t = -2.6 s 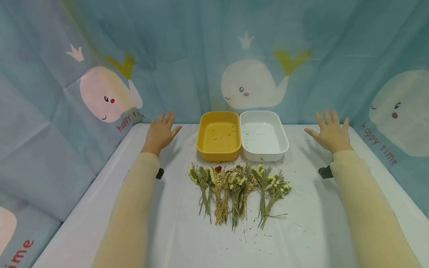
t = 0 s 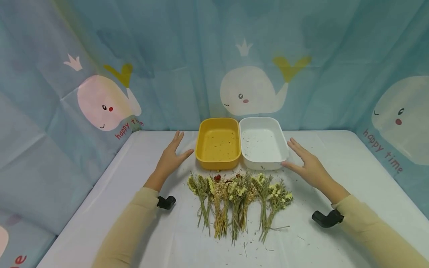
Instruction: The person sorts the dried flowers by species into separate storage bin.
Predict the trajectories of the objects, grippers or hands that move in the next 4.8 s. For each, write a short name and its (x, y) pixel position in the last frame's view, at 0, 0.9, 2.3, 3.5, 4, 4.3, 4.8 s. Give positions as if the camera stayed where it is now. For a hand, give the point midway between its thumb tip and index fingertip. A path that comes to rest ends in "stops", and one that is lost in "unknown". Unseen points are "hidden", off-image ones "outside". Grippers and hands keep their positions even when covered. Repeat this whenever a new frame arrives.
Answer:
green dried bouquet with pale yellow flowers: (237, 202) (237, 202) (237, 202) (236, 202) (236, 201) (238, 197) (246, 173)
left hand: (183, 140) (186, 145) (192, 149) stops
right hand: (282, 152) (263, 178) (240, 209) (228, 215) (228, 214) (231, 208) (240, 180)

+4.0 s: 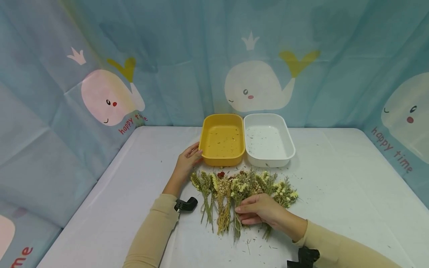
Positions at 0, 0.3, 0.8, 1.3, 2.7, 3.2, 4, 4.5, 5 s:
green dried bouquet with pale yellow flowers: (239, 199) (242, 194) (250, 171) (255, 145) (257, 130) (254, 135) (252, 141) stops
right hand: (232, 212) (234, 205) (244, 178) (253, 147) (251, 134) (249, 139) (248, 145) (249, 142) (254, 152)

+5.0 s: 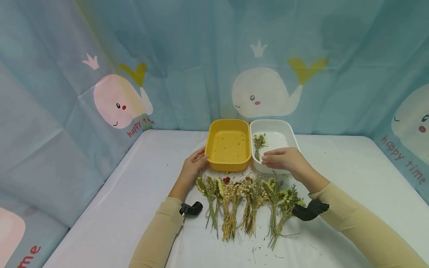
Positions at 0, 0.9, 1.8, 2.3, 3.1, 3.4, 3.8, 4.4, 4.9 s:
green dried bouquet with wheat ears: (273, 202) (273, 202) (273, 202) (272, 202) (275, 200) (276, 197) (278, 188) (279, 161) (276, 146)
right hand: (260, 157) (276, 191) (274, 208) (270, 209) (271, 209) (271, 208) (273, 197) (275, 168) (274, 150)

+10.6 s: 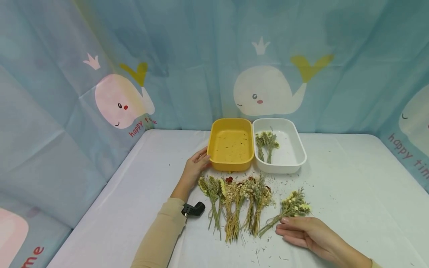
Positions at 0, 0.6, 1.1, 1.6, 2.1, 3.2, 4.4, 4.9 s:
green dried bouquet with pale yellow flowers: (285, 213) (281, 208) (281, 206) (284, 183) (279, 152) (269, 141) stops
right hand: (278, 224) (273, 216) (275, 215) (278, 190) (275, 158) (265, 142) (266, 151) (270, 172)

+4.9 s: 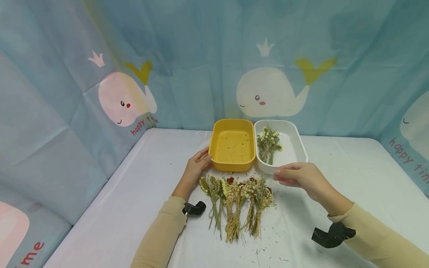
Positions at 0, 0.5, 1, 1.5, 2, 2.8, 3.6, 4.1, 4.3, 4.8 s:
tan dried bouquet with red flower: (261, 203) (261, 203) (261, 203) (261, 203) (261, 203) (260, 200) (265, 200) (270, 191) (267, 181) (248, 148)
right hand: (272, 173) (273, 191) (269, 209) (266, 215) (260, 215) (257, 211) (264, 209) (268, 200) (264, 186) (245, 155)

